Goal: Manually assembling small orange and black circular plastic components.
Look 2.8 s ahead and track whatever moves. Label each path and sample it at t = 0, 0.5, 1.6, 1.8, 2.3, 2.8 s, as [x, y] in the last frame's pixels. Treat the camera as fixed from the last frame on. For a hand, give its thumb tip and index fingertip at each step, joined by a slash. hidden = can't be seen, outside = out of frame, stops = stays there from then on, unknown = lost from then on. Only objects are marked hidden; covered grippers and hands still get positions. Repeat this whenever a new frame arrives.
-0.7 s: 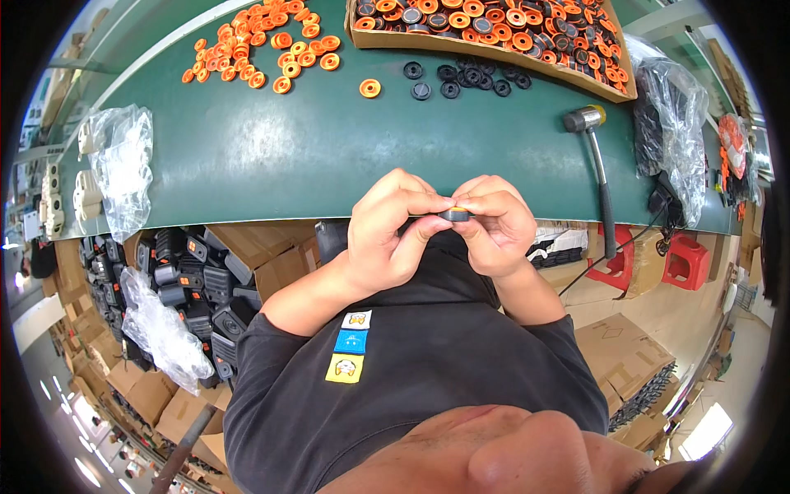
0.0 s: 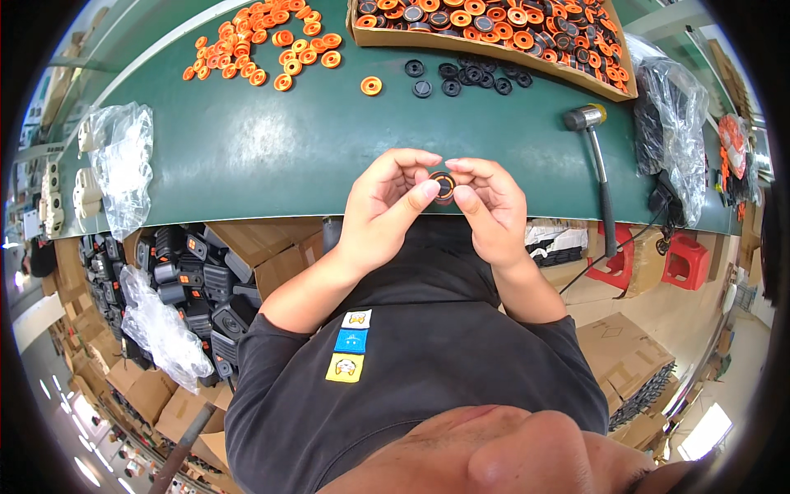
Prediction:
bunch of black plastic discs: [469, 77] [469, 77] [467, 72] [475, 89] [465, 92] [467, 90]
left hand: [434, 186]/[435, 162] [428, 179]/[443, 155] [449, 110]/[456, 63] [457, 118]/[467, 77] [321, 6]/outside [331, 12]/outside
right hand: [451, 200]/[449, 164] [444, 188]/[449, 157] [480, 111]/[486, 74] [476, 119]/[478, 81] [473, 119]/[481, 96] [490, 109]/[514, 129]

